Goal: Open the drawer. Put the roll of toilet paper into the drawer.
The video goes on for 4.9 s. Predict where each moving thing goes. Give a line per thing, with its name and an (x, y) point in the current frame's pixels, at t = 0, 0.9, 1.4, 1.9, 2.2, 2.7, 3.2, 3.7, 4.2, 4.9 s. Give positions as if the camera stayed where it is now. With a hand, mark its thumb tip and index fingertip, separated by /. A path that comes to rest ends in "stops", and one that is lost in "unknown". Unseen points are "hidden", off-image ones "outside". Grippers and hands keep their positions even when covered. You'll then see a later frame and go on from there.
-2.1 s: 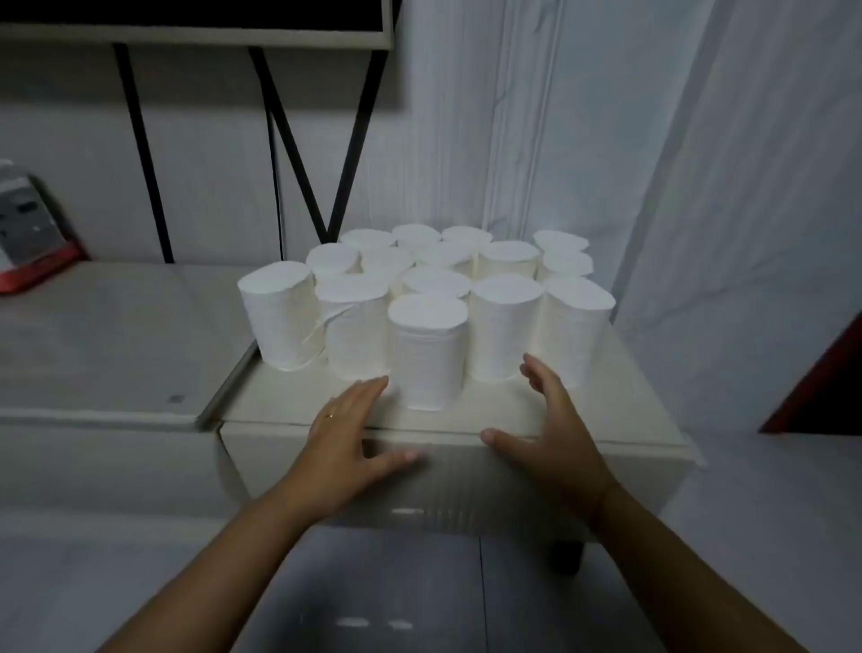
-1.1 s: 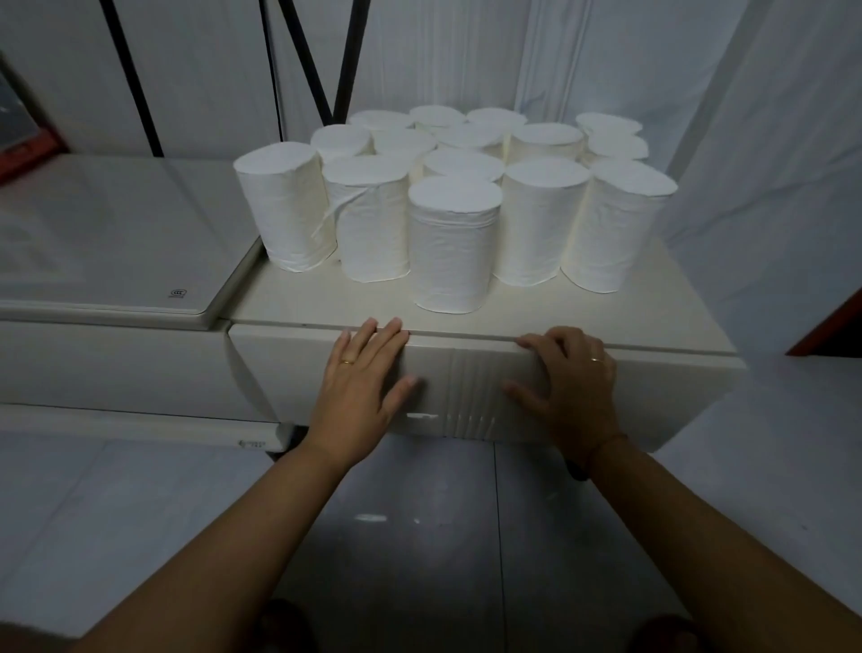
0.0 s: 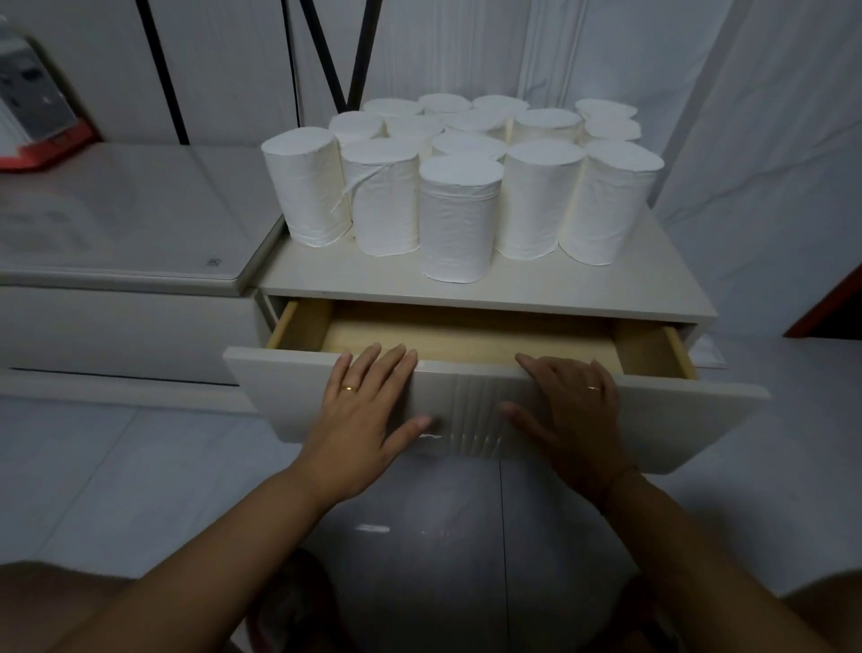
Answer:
wooden drawer with white front: (485, 384) (487, 432) (487, 446) (486, 450) (471, 446) stops
white toilet paper roll: (458, 218) (458, 218) (458, 218) (458, 218) (458, 218) (458, 218) (443, 223) (379, 370) (384, 373) (325, 355)
left hand: (426, 413)/(414, 349) (420, 539)/(408, 440) (418, 585)/(406, 477) (417, 601)/(406, 484) (406, 533)/(403, 433) (360, 344)/(354, 298) (343, 326)/(337, 288) (325, 372)/(309, 306) (342, 383)/(334, 323) (323, 375)/(318, 318)
right hand: (507, 398)/(520, 362) (517, 550)/(529, 450) (530, 608)/(531, 483) (533, 625)/(531, 492) (484, 511)/(498, 406) (444, 220)/(489, 153) (422, 212)/(457, 161) (365, 384)/(378, 319) (391, 391)/(397, 340) (329, 376)/(347, 343)

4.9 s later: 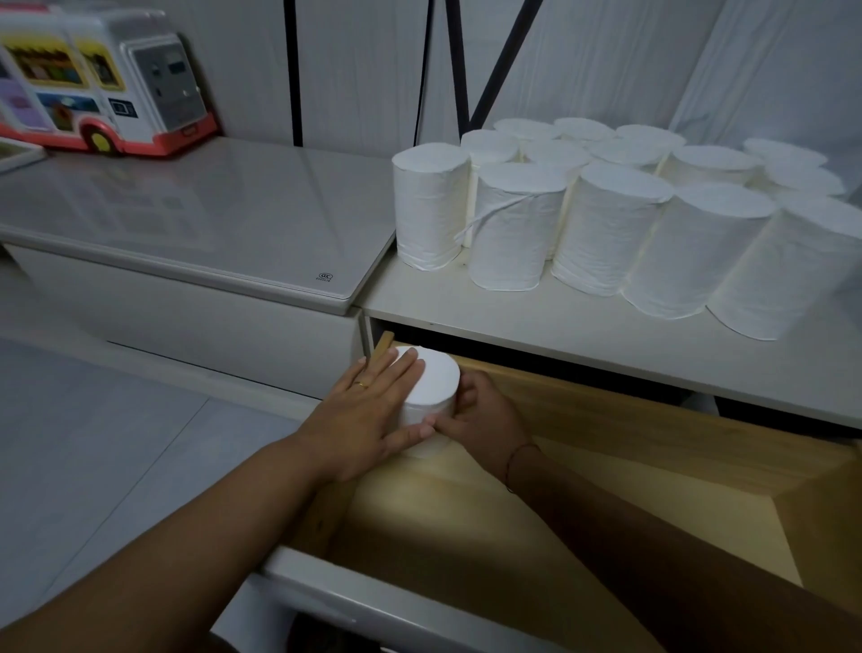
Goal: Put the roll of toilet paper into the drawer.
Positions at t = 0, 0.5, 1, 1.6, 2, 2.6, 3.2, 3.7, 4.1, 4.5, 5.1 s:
white toilet paper roll with loose strip: (515, 228) (515, 228) (512, 225) (498, 264) (535, 392) (538, 459) (450, 472) (411, 462) (399, 465) stops
left hand: (429, 425)/(424, 353) (430, 421)/(425, 348) (438, 427)/(434, 349) (439, 431)/(433, 352) (452, 455)/(448, 374) (443, 452)/(439, 375) (428, 446)/(424, 370) (405, 418)/(413, 366) (395, 408)/(414, 365) (395, 406)/(413, 362) (438, 399)/(446, 348)
right hand: (423, 419)/(445, 383) (467, 329)/(497, 294) (496, 204)/(536, 152) (483, 245)/(519, 193) (526, 401)/(551, 317) (538, 442)/(548, 405) (453, 443)/(463, 434) (418, 422)/(429, 429) (408, 424)/(415, 424) (438, 394)/(453, 378) (566, 270)/(598, 239)

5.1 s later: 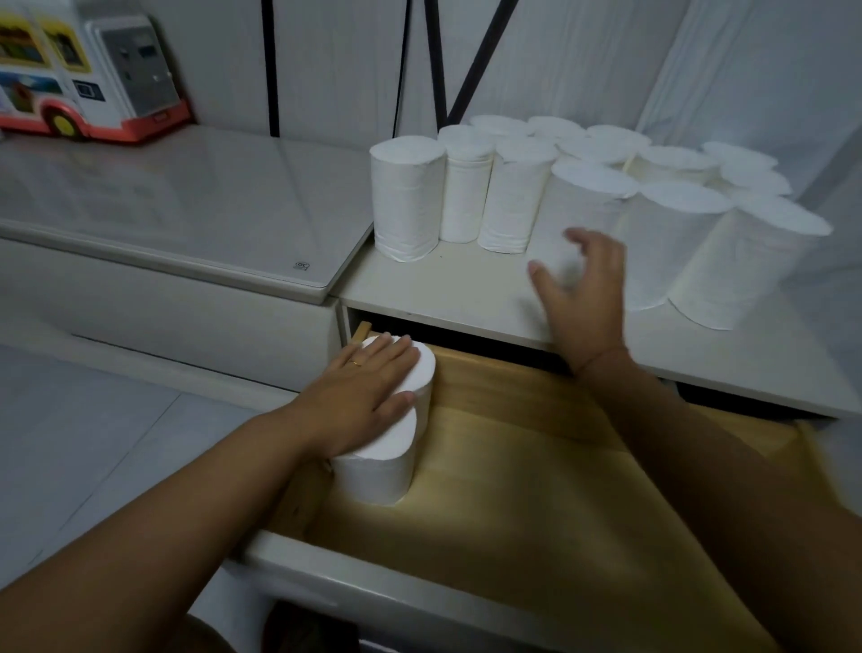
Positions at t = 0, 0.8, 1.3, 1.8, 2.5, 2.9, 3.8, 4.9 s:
white toilet paper roll: (663, 245) (650, 245) (633, 285) (549, 400) (509, 451) (490, 477) (372, 516) (350, 514)
left hand: (413, 386)/(421, 337) (438, 400)/(445, 345) (434, 402)/(442, 346) (427, 414)/(432, 355) (425, 416)/(431, 358) (412, 407)/(420, 355) (405, 413)/(409, 361) (431, 393)/(436, 335)
right hand: (535, 261)/(565, 232) (631, 210)/(716, 181) (616, 264)/(690, 215) (533, 405)/(578, 321) (511, 476)/(511, 359) (497, 499)/(483, 420) (397, 507)/(387, 514) (553, 269)/(594, 244)

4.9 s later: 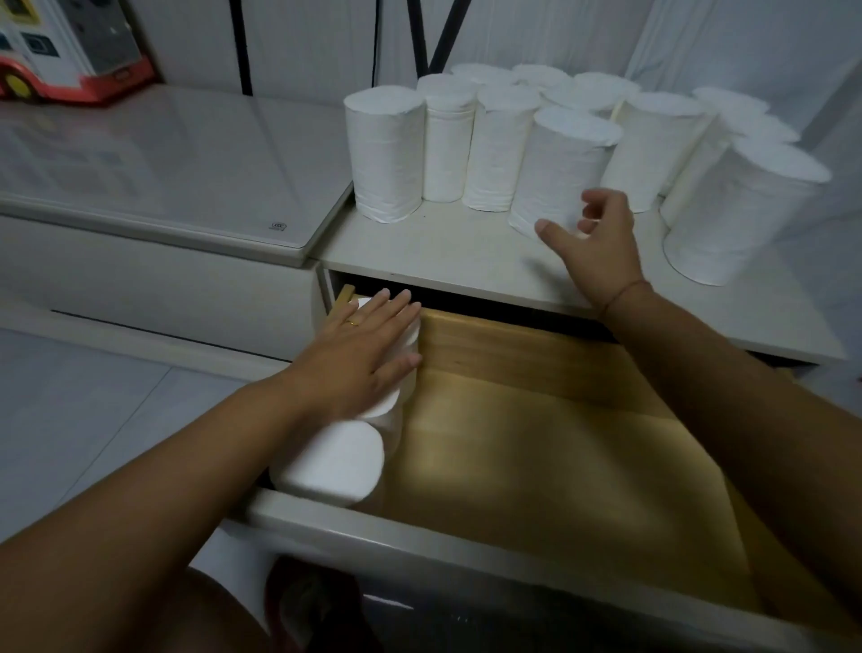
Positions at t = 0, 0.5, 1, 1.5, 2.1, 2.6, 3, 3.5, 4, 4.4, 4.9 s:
white toilet paper roll: (562, 172) (562, 175) (538, 212) (523, 368) (529, 409) (497, 384) (462, 368) stops
left hand: (415, 351)/(419, 294) (435, 344)/(437, 286) (426, 356)/(425, 296) (423, 374)/(419, 311) (422, 372)/(419, 312) (423, 372)/(420, 312) (426, 371)/(422, 311) (429, 372)/(434, 316) (409, 342)/(406, 284) (400, 312)/(393, 253) (393, 303)/(386, 248)
right hand: (537, 221)/(580, 195) (543, 168)/(605, 137) (520, 221)/(566, 177) (516, 401)/(539, 317) (530, 441)/(530, 372) (516, 372)/(509, 371) (470, 349)/(472, 352) (465, 337)/(466, 348) (444, 244)/(473, 220) (378, 151)/(423, 100) (349, 130)/(396, 89)

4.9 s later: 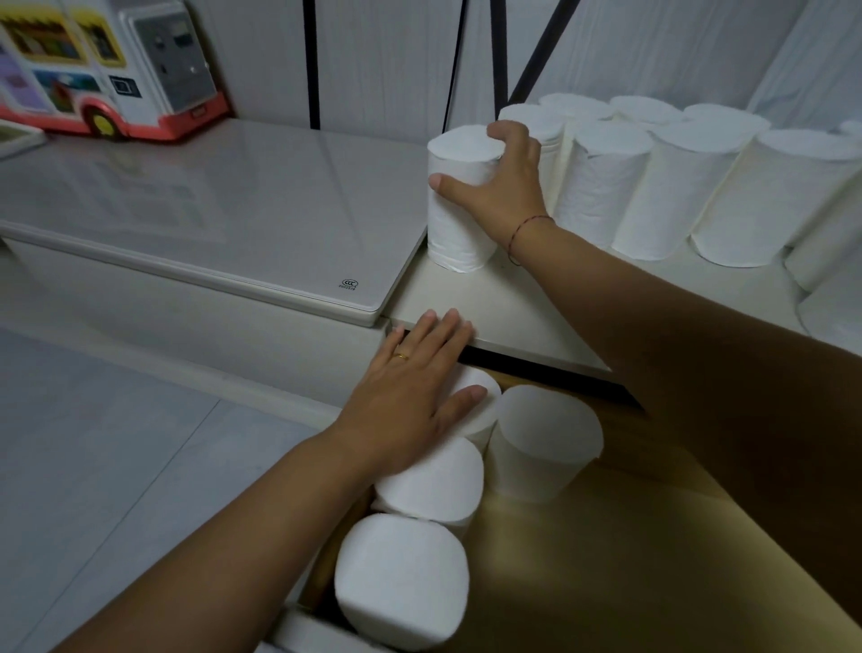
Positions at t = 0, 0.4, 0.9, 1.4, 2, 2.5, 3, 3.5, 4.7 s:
white toilet paper roll: (465, 198) (480, 223) (541, 266) (497, 256) (559, 299) (728, 446) (649, 515) (620, 546) (529, 519)
left hand: (480, 383)/(470, 313) (488, 400)/(478, 327) (513, 435)/(506, 360) (510, 434)/(501, 362) (520, 457)/(517, 384) (536, 482)/(536, 405) (541, 493)/(535, 407) (541, 492)/(535, 406) (554, 475)/(543, 389)
right hand: (434, 177)/(487, 130) (455, 200)/(506, 157) (530, 259)/(596, 146) (523, 252)/(541, 195) (561, 307)/(588, 226) (746, 482)/(777, 368) (671, 565)/(671, 461) (664, 562)/(637, 521) (605, 407)/(629, 371)

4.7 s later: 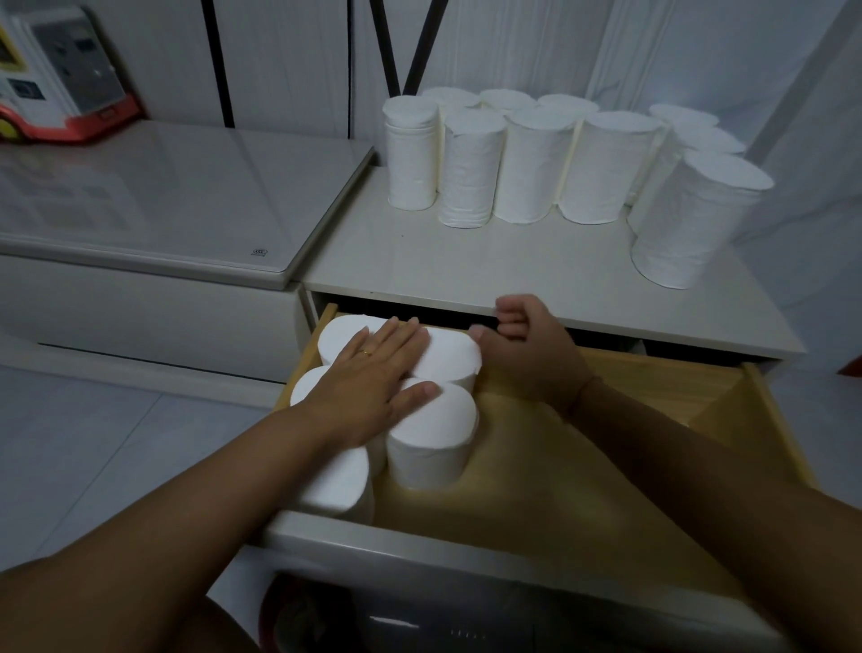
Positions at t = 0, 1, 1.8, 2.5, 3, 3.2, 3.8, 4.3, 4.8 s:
white toilet paper roll: (470, 168) (460, 162) (440, 190) (467, 227) (548, 342) (545, 395) (534, 409) (533, 478) (484, 505)
left hand: (432, 382)/(428, 324) (412, 306)/(406, 262) (422, 321)/(416, 273) (432, 350)/(428, 297) (443, 404)/(443, 343) stops
right hand: (471, 328)/(493, 303) (436, 163)/(489, 126) (442, 201)/(482, 146) (453, 235)/(482, 182) (538, 366)/(559, 284) (540, 422)/(554, 345) (546, 369)/(536, 360) (535, 453)/(514, 435) (495, 493)/(486, 496)

